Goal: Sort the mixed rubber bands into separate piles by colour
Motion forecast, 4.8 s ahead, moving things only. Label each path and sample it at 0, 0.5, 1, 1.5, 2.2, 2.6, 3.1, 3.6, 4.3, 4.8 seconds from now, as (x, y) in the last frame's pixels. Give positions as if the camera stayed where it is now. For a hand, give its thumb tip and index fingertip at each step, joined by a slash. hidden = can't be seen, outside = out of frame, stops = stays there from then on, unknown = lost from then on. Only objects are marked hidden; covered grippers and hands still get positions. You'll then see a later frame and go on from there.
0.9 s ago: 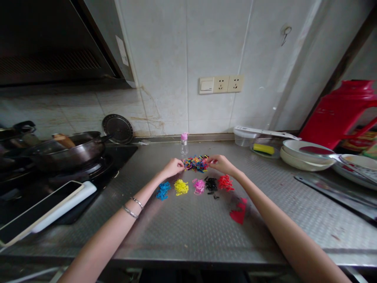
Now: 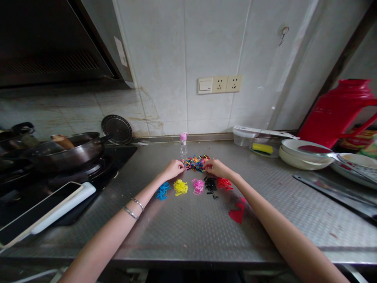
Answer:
yellow rubber band: hidden (181, 164) (179, 166) (177, 168) (177, 168) (176, 168) (182, 181) hidden hidden hidden
yellow rubber band: hidden hidden hidden hidden (201, 167) (180, 181) hidden hidden hidden hidden
left hand: (185, 169)/(185, 170) (181, 165)/(182, 166) (179, 165)/(179, 167) (177, 166)/(177, 168) (176, 164)/(177, 167) (177, 166)/(175, 168) (183, 180)/(181, 181) (180, 180)/(179, 180) (176, 168)/(176, 170) (181, 165)/(182, 164)
right hand: (208, 170)/(203, 170) (209, 168)/(204, 169) (208, 168)/(204, 168) (208, 168)/(204, 168) (204, 168)/(199, 167) (186, 182)/(179, 181) (197, 171)/(192, 170) (192, 174)/(185, 173) (196, 173)/(187, 172) (202, 171)/(196, 173)

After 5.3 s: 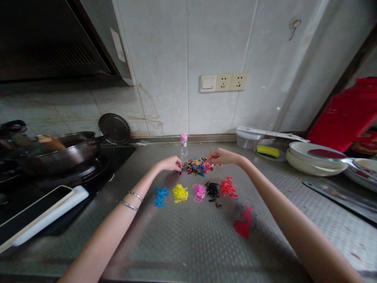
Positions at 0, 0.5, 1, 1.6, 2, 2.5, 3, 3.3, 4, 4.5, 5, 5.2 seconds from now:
pink rubber band: hidden hidden (188, 169) (199, 185) hidden hidden hidden hidden hidden hidden hidden hidden
pink rubber band: hidden hidden hidden hidden hidden hidden hidden hidden hidden (186, 165) (197, 183) hidden
left hand: (181, 171)/(181, 171) (182, 169)/(181, 169) (189, 170)/(188, 170) (199, 189)/(199, 188) (196, 179)/(194, 181) (189, 168)/(187, 171) (186, 165)/(184, 167) (185, 166)/(184, 168) (186, 174)/(187, 175) (186, 168)/(186, 169) (195, 184)/(197, 184) (192, 175)/(193, 176)
right hand: (211, 163)/(207, 165) (218, 165)/(216, 166) (219, 164)/(214, 165) (215, 166)/(211, 165) (214, 165)/(214, 166) (214, 165)/(213, 165) (217, 163)/(216, 163) (209, 166)/(207, 167) (204, 173)/(201, 177) (210, 168)/(208, 171) (209, 174)/(207, 177) (207, 175)/(206, 177)

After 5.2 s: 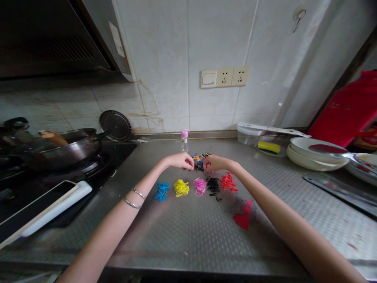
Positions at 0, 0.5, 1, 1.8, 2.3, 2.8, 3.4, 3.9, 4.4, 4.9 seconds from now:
blue rubber band: hidden (197, 166) (160, 184) hidden hidden hidden hidden hidden hidden hidden
blue rubber band: hidden hidden hidden (179, 164) (177, 166) (165, 180) hidden hidden hidden hidden
left hand: (193, 170)/(194, 171) (175, 162)/(175, 164) (173, 160)/(173, 161) (179, 165)/(181, 164) (177, 165)/(177, 166) (164, 179)/(164, 180) (170, 158)/(170, 161) stops
right hand: (208, 170)/(206, 173) (203, 168)/(201, 172) (167, 189)/(165, 188) (221, 165)/(217, 166) (223, 167)/(218, 166) (222, 166)/(218, 167) (218, 166)/(214, 163) (215, 164)/(210, 161) (219, 163)/(213, 160) (221, 176)/(213, 173)

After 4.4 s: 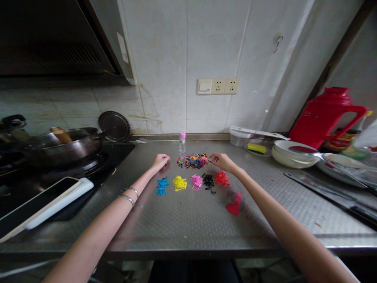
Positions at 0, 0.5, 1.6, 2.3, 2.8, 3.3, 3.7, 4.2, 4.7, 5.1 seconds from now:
black rubber band: hidden hidden hidden hidden hidden hidden hidden (177, 162) (189, 162) (189, 164)
left hand: (169, 158)/(170, 160) (169, 158)/(170, 161) (170, 159)/(171, 161) (173, 153)/(173, 155) (178, 161)/(178, 163) (179, 166)/(179, 167) (178, 165)/(179, 166) (176, 163)/(176, 165) (190, 163)/(188, 166) (190, 166)/(189, 168)
right hand: (214, 161)/(209, 159) (216, 172)/(208, 170) (210, 158)/(206, 157) (213, 156)/(209, 154) (203, 169)/(196, 171) (203, 166)/(198, 167) (205, 164)/(201, 165) (206, 164)/(201, 164) (192, 169)/(186, 160) (198, 162)/(194, 159)

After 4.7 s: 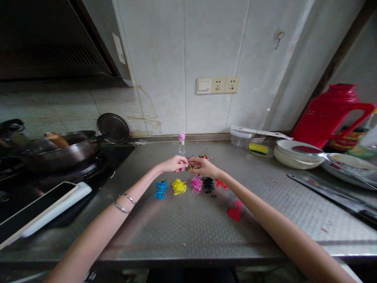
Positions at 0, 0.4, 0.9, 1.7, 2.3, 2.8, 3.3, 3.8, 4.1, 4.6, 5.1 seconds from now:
black rubber band: (188, 165) (188, 167) (206, 181) hidden hidden hidden hidden hidden hidden hidden hidden
black rubber band: hidden hidden hidden hidden hidden hidden hidden (179, 164) (187, 165) (209, 179) hidden
left hand: (190, 166)/(188, 168) (190, 169)/(189, 170) (206, 180)/(205, 182) (176, 152)/(177, 158) (180, 164)/(180, 165) (182, 169)/(182, 169) (180, 168)/(180, 169) (180, 165)/(180, 165) (188, 166)/(189, 166) (208, 180)/(210, 180) (191, 166)/(191, 166)
right hand: (191, 172)/(186, 163) (197, 164)/(194, 161) (203, 160)/(200, 157) (190, 173)/(185, 173) (190, 173)/(185, 171) (207, 161)/(204, 161) (206, 168)/(200, 167) stops

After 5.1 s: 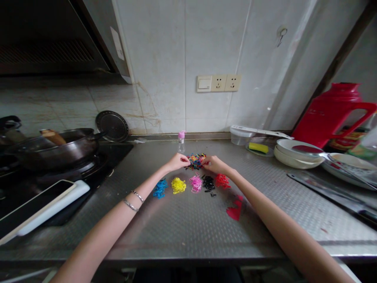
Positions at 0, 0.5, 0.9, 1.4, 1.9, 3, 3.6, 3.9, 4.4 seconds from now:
black rubber band: hidden hidden (186, 167) (189, 168) (206, 177) hidden hidden hidden hidden
red rubber band: hidden hidden hidden hidden hidden (207, 163) (221, 168) hidden hidden
left hand: (190, 165)/(191, 165) (187, 168)/(186, 169) (185, 168)/(186, 169) (189, 167)/(189, 169) (206, 177)/(205, 178) (175, 157)/(174, 158) (182, 157)/(182, 158) (197, 165)/(197, 164) (199, 165)/(200, 165)
right hand: (205, 166)/(200, 167) (204, 167)/(202, 168) (204, 165)/(203, 167) (212, 173)/(210, 175) (209, 167)/(206, 168) (209, 165)/(206, 164) (223, 168)/(220, 169) (221, 161)/(221, 163) (220, 162)/(221, 164)

